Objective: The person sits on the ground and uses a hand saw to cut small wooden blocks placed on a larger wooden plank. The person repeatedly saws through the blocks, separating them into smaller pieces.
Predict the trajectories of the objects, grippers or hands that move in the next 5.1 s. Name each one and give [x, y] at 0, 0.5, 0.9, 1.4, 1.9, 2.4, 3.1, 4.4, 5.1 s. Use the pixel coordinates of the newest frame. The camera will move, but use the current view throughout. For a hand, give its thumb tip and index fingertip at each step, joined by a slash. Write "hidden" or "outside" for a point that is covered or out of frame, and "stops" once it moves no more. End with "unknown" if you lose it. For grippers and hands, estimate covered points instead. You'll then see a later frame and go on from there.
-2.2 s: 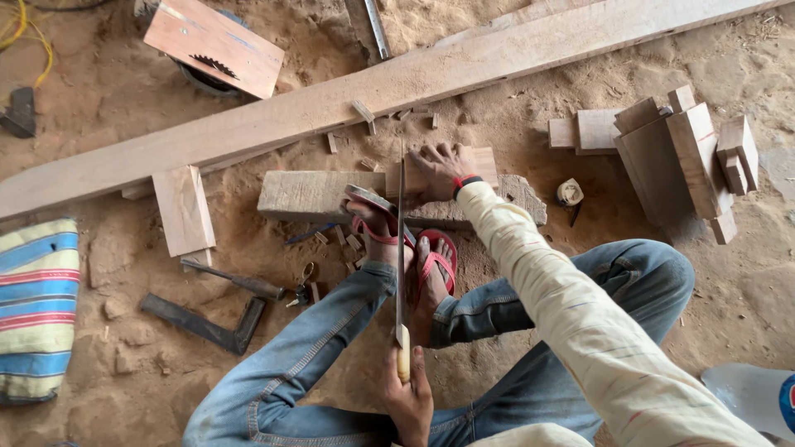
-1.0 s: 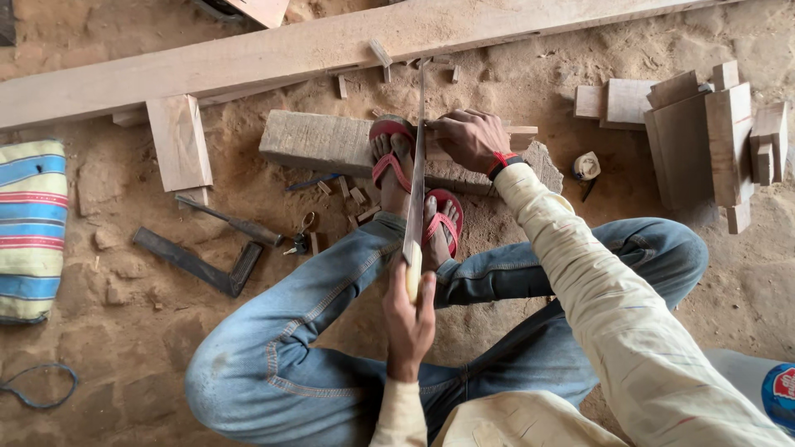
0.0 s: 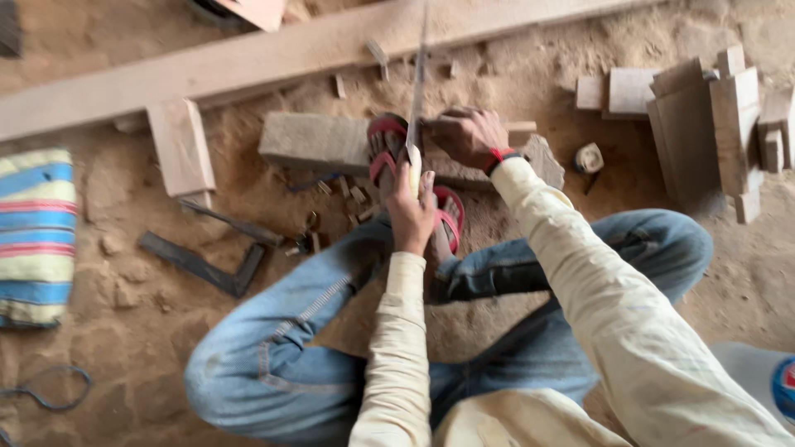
hand saw with pale handle: [417, 93] [410, 209] [411, 237] [418, 125] [354, 221] [334, 235] [345, 218] [408, 221] [442, 198]
small wooden block with tenon: [475, 134] [472, 141] [475, 139] [474, 136] [467, 137] [470, 134] [458, 130] [444, 164] [447, 161]
left hand: [431, 169]/[414, 156] [424, 294]/[410, 275] [423, 335]/[413, 312] [430, 202]/[424, 196] [391, 353]/[375, 352] [378, 353]/[358, 349] [384, 341]/[368, 342] [425, 340]/[399, 312] [455, 323]/[435, 279]
right hand: [433, 136]/[428, 127] [434, 140]/[430, 127] [432, 143]/[431, 128] [429, 137]/[425, 122] [441, 117]/[443, 96] [528, 108]/[511, 120] [497, 99]/[513, 69] [479, 131]/[468, 137] [486, 133]/[477, 138]

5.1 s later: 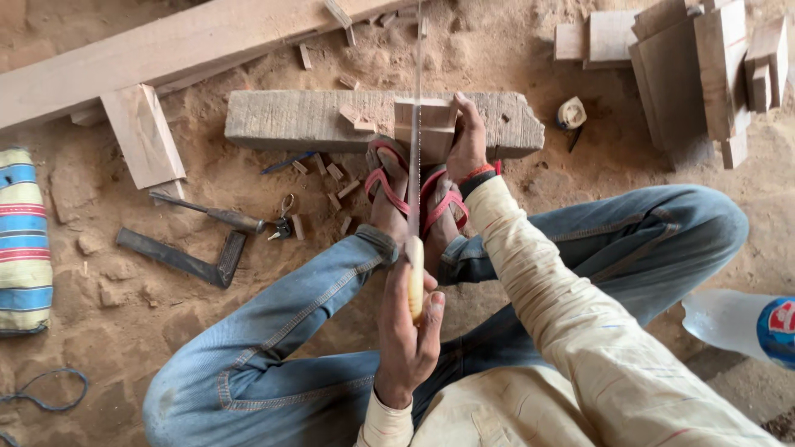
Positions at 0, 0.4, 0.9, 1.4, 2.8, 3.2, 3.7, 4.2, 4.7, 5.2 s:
hand saw with pale handle: [415, 168] [430, 155] [440, 113] [433, 124] [423, 172] [439, 117] [434, 211] [460, 97] [449, 160] [423, 227]
left hand: [438, 295]/[414, 253] [444, 260]/[420, 214] [451, 190]/[427, 154] [434, 204]/[402, 173] [439, 278]/[412, 243] [453, 190]/[426, 160] [444, 344]/[416, 299] [467, 178]/[449, 136] [457, 251]/[441, 215] [433, 350]/[404, 322]
right hand: [463, 94]/[454, 100] [459, 98]/[452, 103] [456, 102]/[448, 103] [456, 102]/[448, 98] [455, 99]/[448, 100] [454, 97]/[448, 95] [477, 91]/[461, 108] [485, 77]/[469, 111] [485, 73]/[464, 109] [489, 70]/[470, 111]

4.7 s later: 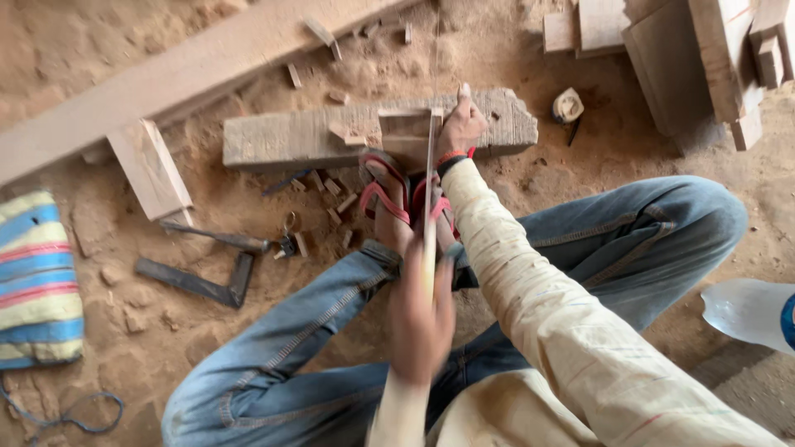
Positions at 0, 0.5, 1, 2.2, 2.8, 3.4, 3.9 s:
hand saw with pale handle: [431, 174] [418, 238] [419, 259] [418, 264] [417, 260] [416, 258] [419, 227]
left hand: [448, 265]/[428, 230] [435, 363]/[405, 335] [434, 367]/[412, 338] [425, 345]/[408, 319] [423, 363]/[406, 337] [418, 365]/[398, 336] [431, 341]/[402, 314]
right hand: [472, 73]/[455, 111] [475, 70]/[459, 113] [478, 71]/[460, 113] [476, 63]/[459, 105] [477, 63]/[460, 107] [478, 65]/[457, 104] [490, 61]/[459, 96]

